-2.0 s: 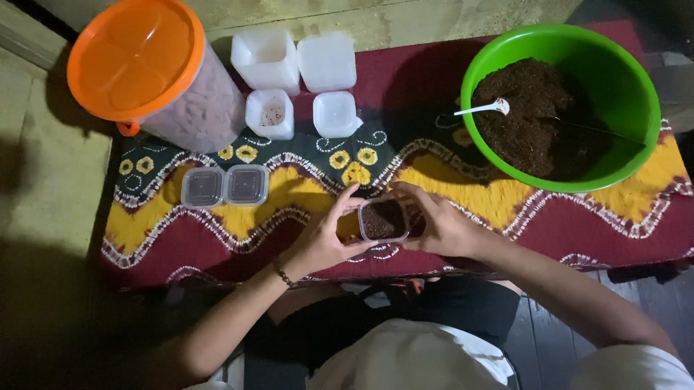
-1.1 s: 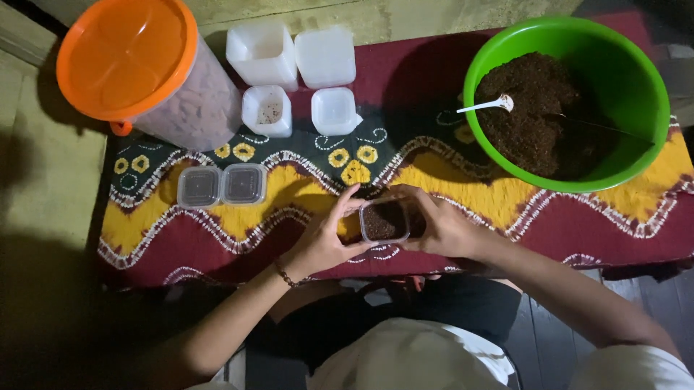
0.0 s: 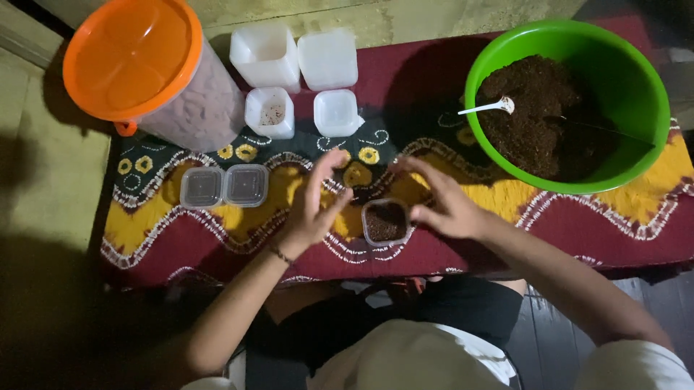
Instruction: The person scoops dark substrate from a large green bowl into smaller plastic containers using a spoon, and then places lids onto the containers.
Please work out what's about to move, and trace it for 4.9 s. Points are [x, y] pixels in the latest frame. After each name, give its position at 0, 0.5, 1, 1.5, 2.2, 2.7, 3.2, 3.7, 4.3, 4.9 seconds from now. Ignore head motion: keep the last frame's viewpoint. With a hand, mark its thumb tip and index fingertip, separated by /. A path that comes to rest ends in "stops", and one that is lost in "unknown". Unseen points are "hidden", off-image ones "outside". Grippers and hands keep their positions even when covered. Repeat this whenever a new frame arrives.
clear square plastic lid: [335, 112] [335, 112] [335, 112] [337, 111] [336, 112] [347, 114] [376, 153] stops
left hand: [353, 189]/[341, 148] [356, 129]/[329, 89] [344, 123]/[334, 93] [329, 125]/[334, 97] [329, 126]/[328, 91] [345, 133]/[336, 93] [374, 179]/[370, 143] [372, 183]/[370, 144] [368, 184]/[372, 153] [371, 181]/[369, 144]
right hand: [403, 218]/[397, 160] [371, 139]/[380, 90] [348, 133]/[349, 89] [352, 125]/[346, 100] [354, 122]/[347, 97] [371, 129]/[363, 99] [393, 166]/[388, 141] [390, 179]/[387, 150] [392, 178]/[389, 155] [393, 179]/[387, 143]

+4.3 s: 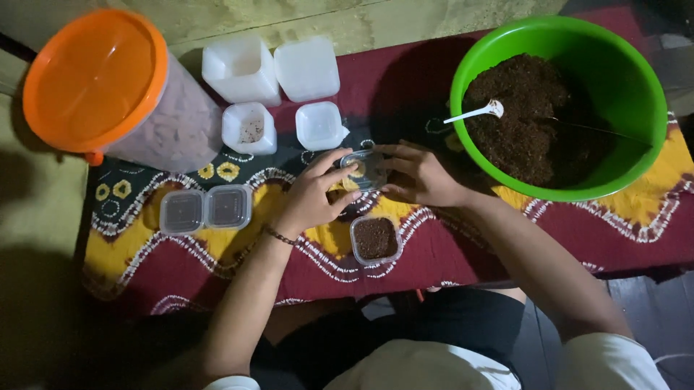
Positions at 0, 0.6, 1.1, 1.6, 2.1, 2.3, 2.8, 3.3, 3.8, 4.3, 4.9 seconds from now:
left hand: [357, 198]/[359, 166] [360, 196]/[355, 157] [357, 187]/[348, 145] [335, 176]/[352, 171] [365, 209]/[363, 167] [363, 205]/[363, 174] [357, 204]/[355, 182] [357, 204]/[356, 179] [359, 197]/[353, 172] [357, 204]/[352, 183] [356, 204]/[349, 176]
right hand: [382, 190]/[377, 167] [382, 193]/[374, 156] [390, 179]/[382, 144] [390, 182]/[387, 178] [382, 196]/[376, 170] [382, 200]/[375, 175] [385, 199]/[382, 180] [388, 199]/[382, 178] [390, 191]/[384, 169] [393, 198]/[389, 180] [389, 195]/[387, 171]

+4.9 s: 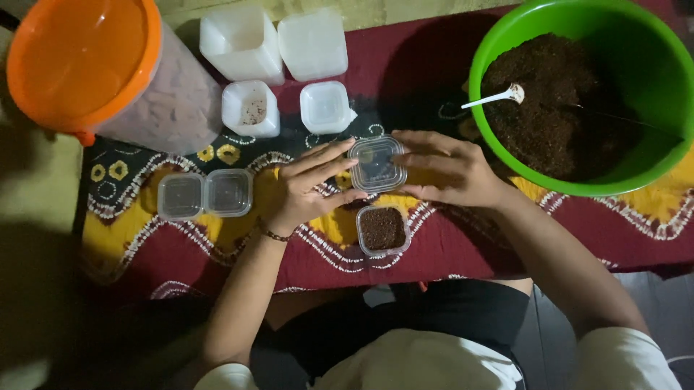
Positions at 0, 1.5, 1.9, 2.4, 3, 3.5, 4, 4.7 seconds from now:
clear square plastic lid: [377, 164] [384, 234] stops
left hand: [363, 194]/[357, 164] [369, 259]/[366, 235] stops
right hand: [399, 185]/[397, 160] [403, 257]/[399, 237] [405, 257]/[397, 247] [405, 259]/[395, 249] [404, 260]/[396, 249] [403, 265]/[396, 255] [403, 260]/[393, 253] [403, 255]/[394, 248]

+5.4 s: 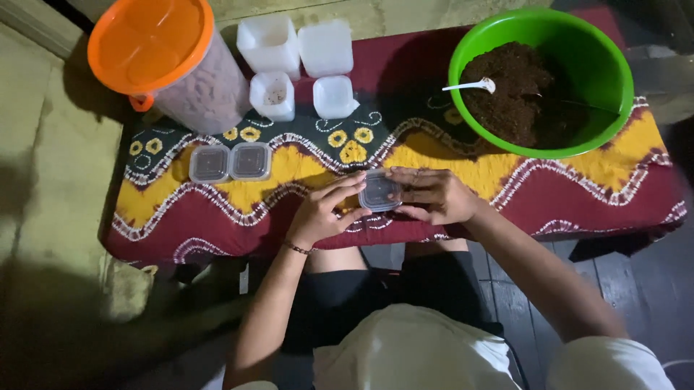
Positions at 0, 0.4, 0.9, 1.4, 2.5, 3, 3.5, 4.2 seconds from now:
left hand: [368, 213]/[366, 188] [367, 213]/[365, 187] [368, 212]/[365, 186] [368, 210]/[367, 182] [374, 205]/[374, 174] [375, 206]/[374, 174] [373, 204]/[374, 172] [376, 175]/[369, 172]
right hand: [396, 210]/[390, 200] [396, 208]/[390, 199] [395, 208]/[389, 197] [398, 205]/[390, 194] [392, 205]/[381, 182] [391, 207]/[381, 184] [389, 206]/[380, 183] [383, 186]/[383, 165]

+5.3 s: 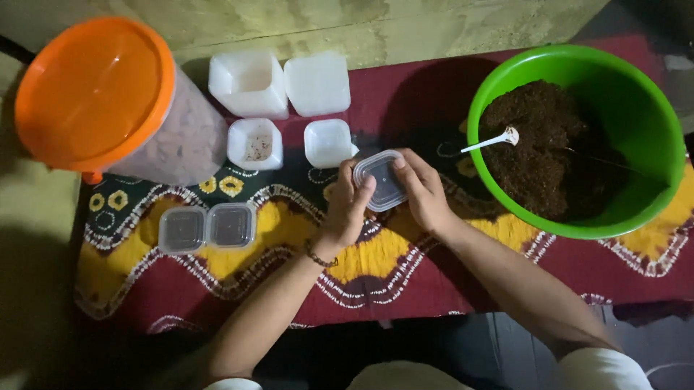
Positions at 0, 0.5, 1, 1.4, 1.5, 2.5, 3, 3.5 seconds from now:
left hand: [376, 173]/[368, 160] [367, 176]/[380, 172] [368, 173]/[374, 179] [366, 170]/[363, 153] [374, 172]/[363, 152] [371, 168]/[376, 160] [369, 173]/[373, 180] [378, 179]/[366, 155]
right hand: [396, 160]/[377, 159] [401, 162]/[383, 171] [401, 156]/[390, 164] [398, 163]/[381, 156] [401, 159]/[388, 152] [401, 159]/[398, 166] [397, 159]/[386, 153] [398, 158]/[395, 163]

